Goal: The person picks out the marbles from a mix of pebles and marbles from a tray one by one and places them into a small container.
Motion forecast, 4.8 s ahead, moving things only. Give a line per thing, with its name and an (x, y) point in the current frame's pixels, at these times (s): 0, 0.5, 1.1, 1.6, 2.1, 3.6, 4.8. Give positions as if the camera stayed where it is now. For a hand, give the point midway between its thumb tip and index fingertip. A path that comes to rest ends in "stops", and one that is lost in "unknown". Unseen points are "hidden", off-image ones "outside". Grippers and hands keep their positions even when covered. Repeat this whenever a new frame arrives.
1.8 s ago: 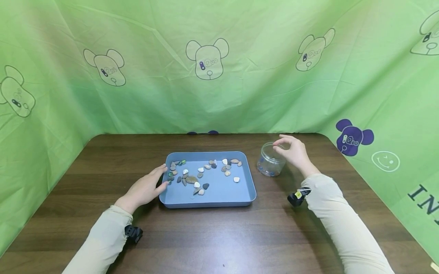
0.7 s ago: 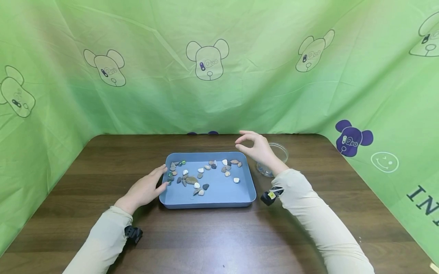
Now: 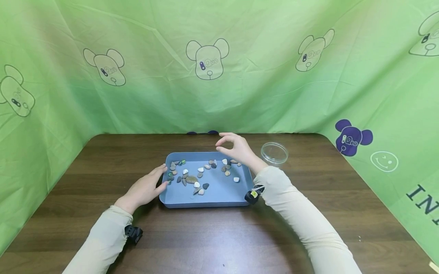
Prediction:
green glass marble: (184, 161) (184, 161) (184, 161) (184, 161) (184, 161) (184, 161) (194, 163)
right hand: (229, 147) (217, 148) unknown

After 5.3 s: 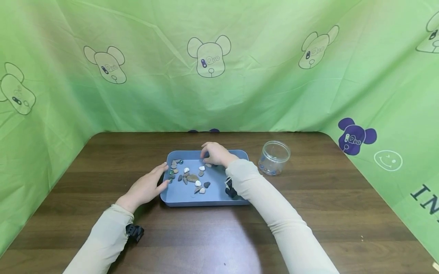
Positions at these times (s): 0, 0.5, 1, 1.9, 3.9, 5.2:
green glass marble: (202, 161) (205, 160) (205, 160) (203, 155) (220, 147) (257, 141)
right hand: (214, 160) (217, 161) (218, 161) (214, 156) (232, 148) (268, 142)

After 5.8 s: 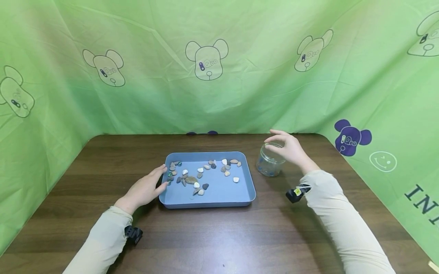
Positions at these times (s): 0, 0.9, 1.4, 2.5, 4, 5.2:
right hand: (278, 145) (283, 146) (283, 144) (227, 143) (192, 163) (192, 163)

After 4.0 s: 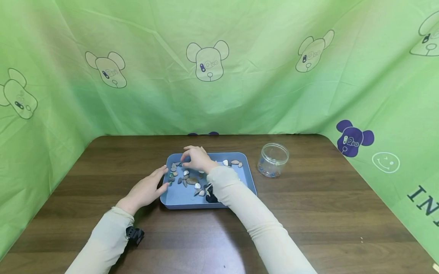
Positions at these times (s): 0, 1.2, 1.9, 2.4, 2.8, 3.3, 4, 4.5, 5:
blue glass marble: (181, 164) (182, 163) (190, 157) (199, 155) (209, 154) (222, 152) (246, 150) (263, 147) (274, 147)
right hand: (193, 163) (193, 163) (202, 158) (211, 156) (221, 156) (234, 153) (258, 152) (275, 149) (286, 149)

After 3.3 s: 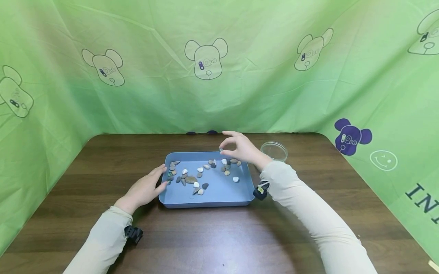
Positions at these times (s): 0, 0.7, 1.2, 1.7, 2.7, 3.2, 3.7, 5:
blue glass marble: (221, 151) (245, 149) (262, 146) (273, 146) hidden hidden hidden hidden
right hand: (233, 152) (257, 150) (274, 148) (285, 147) (291, 145) (272, 140) (250, 143) (204, 153)

